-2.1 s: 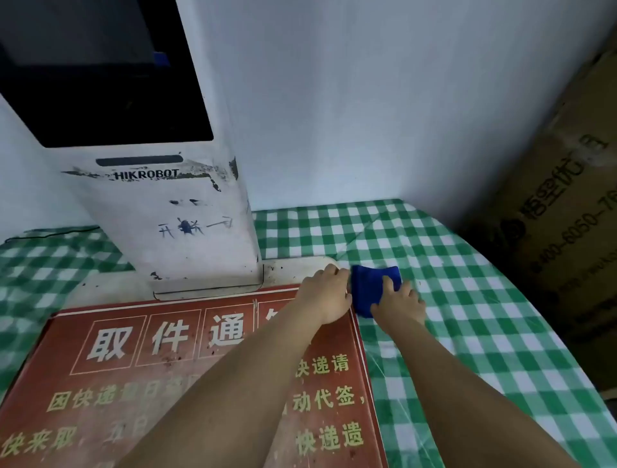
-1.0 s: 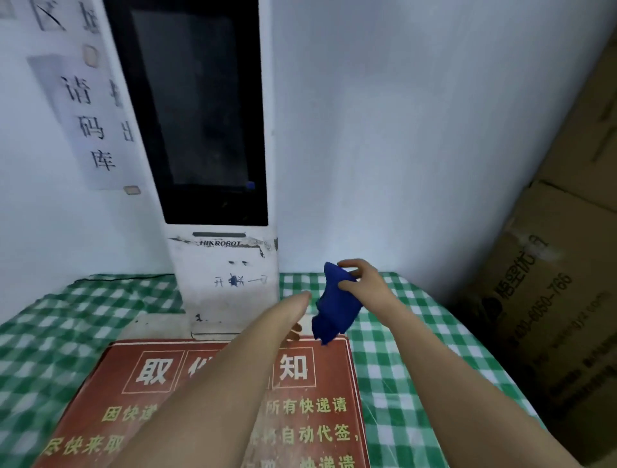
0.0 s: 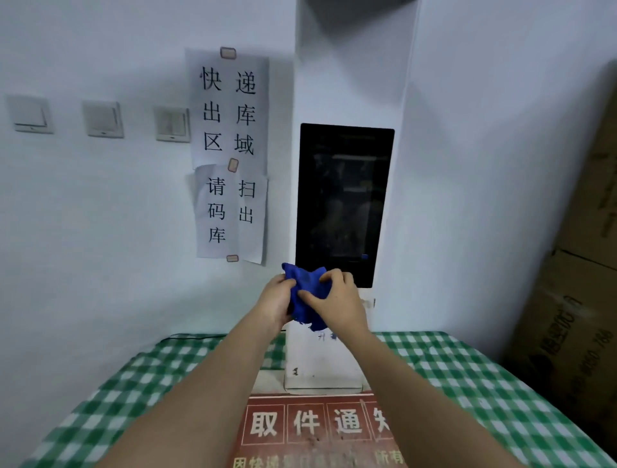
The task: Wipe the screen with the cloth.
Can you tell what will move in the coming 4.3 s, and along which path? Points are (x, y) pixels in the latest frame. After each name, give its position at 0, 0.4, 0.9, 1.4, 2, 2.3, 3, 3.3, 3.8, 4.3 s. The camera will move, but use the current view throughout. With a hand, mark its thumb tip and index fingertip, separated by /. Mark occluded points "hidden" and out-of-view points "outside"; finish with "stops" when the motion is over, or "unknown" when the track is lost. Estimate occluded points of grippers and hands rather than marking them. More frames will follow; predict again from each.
blue cloth: (307, 292) (285, 291) (290, 291) (303, 252) (314, 156) (325, 141) (312, 114) (300, 129) (301, 132) (291, 146)
left hand: (293, 285)/(303, 277) (271, 285)/(282, 277) (288, 264)/(299, 273) (285, 241)/(296, 238) (306, 151)/(313, 160) (301, 124)/(329, 139) (293, 163)/(279, 148) (304, 167)/(293, 152) (306, 172)/(292, 153) (306, 173)/(296, 162)
right hand: (300, 289)/(320, 279) (300, 275)/(305, 275) (296, 267)/(285, 276) (317, 236)/(333, 228) (313, 150)/(310, 152) (321, 145)/(338, 119) (324, 127)/(319, 111) (318, 138)/(306, 134) (319, 147)/(308, 140) (310, 149)/(301, 147)

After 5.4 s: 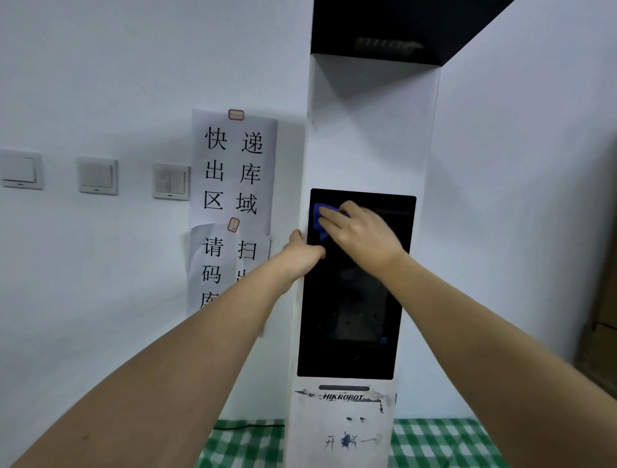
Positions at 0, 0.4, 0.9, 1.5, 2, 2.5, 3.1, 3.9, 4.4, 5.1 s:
blue cloth: (323, 216) (326, 218) (353, 204) (320, 232) (329, 203) (309, 211) (313, 199) (330, 216) (343, 221) (356, 214)
left hand: (320, 253)/(297, 232) (318, 258)/(300, 238) (326, 250)/(299, 225) (323, 256)/(306, 226) (315, 262)/(310, 232) (313, 261)/(308, 231) (316, 263)/(315, 241) (325, 259)/(304, 229) (327, 259)/(302, 227) (326, 261)/(301, 225)
right hand: (350, 232)/(332, 219) (353, 232)/(335, 222) (380, 225)/(366, 210) (344, 257)/(329, 241) (356, 221)/(342, 210) (335, 226)/(319, 217) (341, 225)/(327, 213) (360, 239)/(341, 223) (373, 230)/(355, 222) (379, 249)/(364, 221)

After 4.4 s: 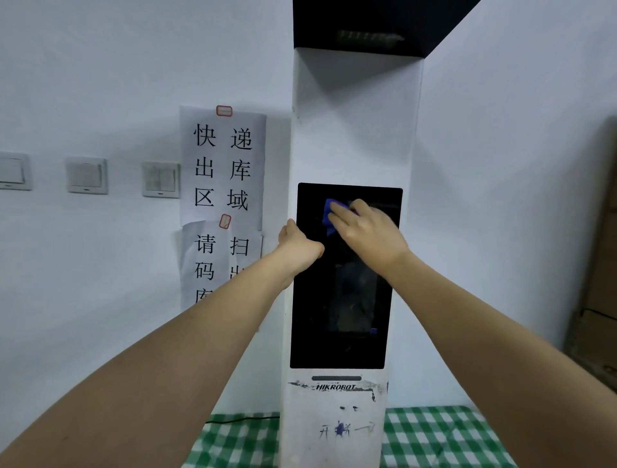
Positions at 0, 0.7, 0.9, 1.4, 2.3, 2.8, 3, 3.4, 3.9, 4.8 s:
blue cloth: (331, 214) (344, 207) (350, 215) (368, 204) (383, 200) (380, 207) (387, 210) (393, 211) (388, 212) (342, 209)
left hand: (315, 252)/(291, 222) (314, 253)/(290, 219) (314, 254)/(290, 219) (318, 253)/(291, 220) (321, 252)/(292, 219) (320, 252)/(291, 220) (321, 252)/(292, 219) (319, 253)/(291, 219) (317, 258)/(292, 221) (309, 273)/(288, 230)
right hand: (360, 222)/(343, 215) (367, 241)/(352, 214) (379, 232)/(362, 218) (397, 240)/(378, 211) (406, 241)/(391, 210) (404, 252)/(387, 217) (418, 254)/(398, 216) (422, 251)/(404, 215) (401, 230)/(392, 209) (357, 230)/(350, 211)

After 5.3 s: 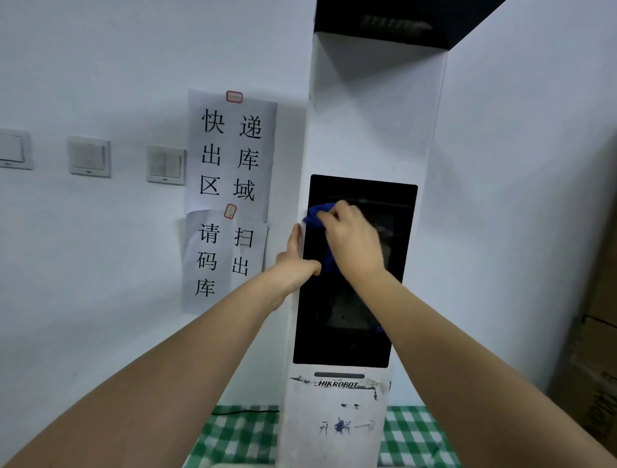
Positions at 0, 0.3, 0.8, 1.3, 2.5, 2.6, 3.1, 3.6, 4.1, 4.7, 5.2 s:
blue cloth: (319, 216) (323, 206) (303, 223) (304, 228) (341, 229) (350, 225) (370, 217) (377, 220) (378, 236) (400, 221) (401, 228)
left hand: (316, 270)/(298, 222) (314, 273)/(296, 232) (314, 275)/(311, 255) (316, 269)/(301, 245) (329, 262)/(295, 239) (334, 259)/(293, 233) (347, 253)/(299, 237) (343, 257)/(294, 236) (344, 263)/(296, 236) stops
right hand: (340, 246)/(331, 223) (345, 233)/(336, 213) (328, 253)/(319, 233) (336, 253)/(321, 237) (374, 259)/(358, 238) (383, 260)/(369, 237) (402, 248)/(387, 226) (400, 246)/(389, 226) (405, 267)/(390, 244) (425, 241)/(412, 223) (424, 246)/(414, 227)

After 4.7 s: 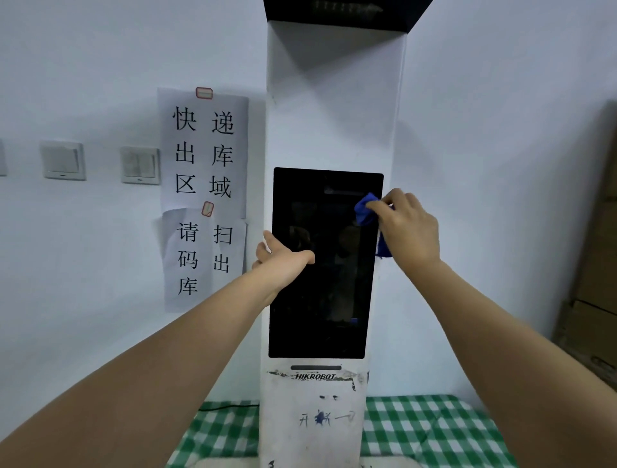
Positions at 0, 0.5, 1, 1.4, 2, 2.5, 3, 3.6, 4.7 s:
blue cloth: (366, 211) (368, 217) (371, 219) (379, 206) (353, 252) (340, 249) (333, 240) (331, 228) (297, 243)
left hand: (309, 257)/(265, 231) (308, 259)/(264, 232) (309, 259)/(264, 231) (309, 261)/(264, 232) (305, 262)/(264, 231) (305, 263)/(263, 231) (303, 263)/(264, 232) (290, 273)/(262, 238) (283, 289)/(262, 241)
right hand: (392, 230)/(378, 212) (392, 235)/(380, 216) (394, 237)/(384, 218) (401, 216)/(392, 203) (380, 273)/(368, 257) (366, 262)/(356, 249) (363, 254)/(350, 239) (347, 242)/(345, 227) (322, 260)/(312, 240)

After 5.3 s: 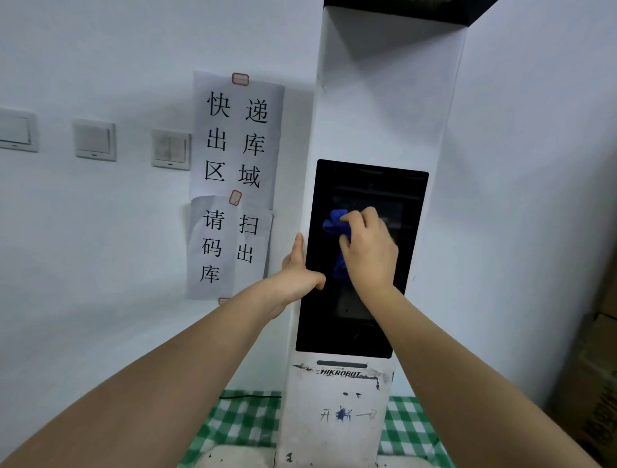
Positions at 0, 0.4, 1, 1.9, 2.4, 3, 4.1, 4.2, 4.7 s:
blue cloth: (337, 226) (333, 219) (302, 243) (298, 252) (312, 241) (307, 262) (340, 250) (341, 252) (348, 262)
left hand: (320, 286)/(300, 233) (318, 287)/(300, 233) (314, 288)/(299, 246) (310, 295)/(304, 264) (312, 297)/(300, 262) (309, 299)/(301, 261) (313, 301)/(294, 262) (313, 300)/(294, 262) (317, 296)/(293, 261)
right hand: (349, 239)/(352, 222) (345, 231)/(347, 216) (326, 260)/(320, 241) (329, 269)/(317, 249) (332, 259)/(327, 240) (333, 287)/(323, 262) (365, 269)/(357, 250) (362, 272)/(358, 253) (369, 281)/(365, 262)

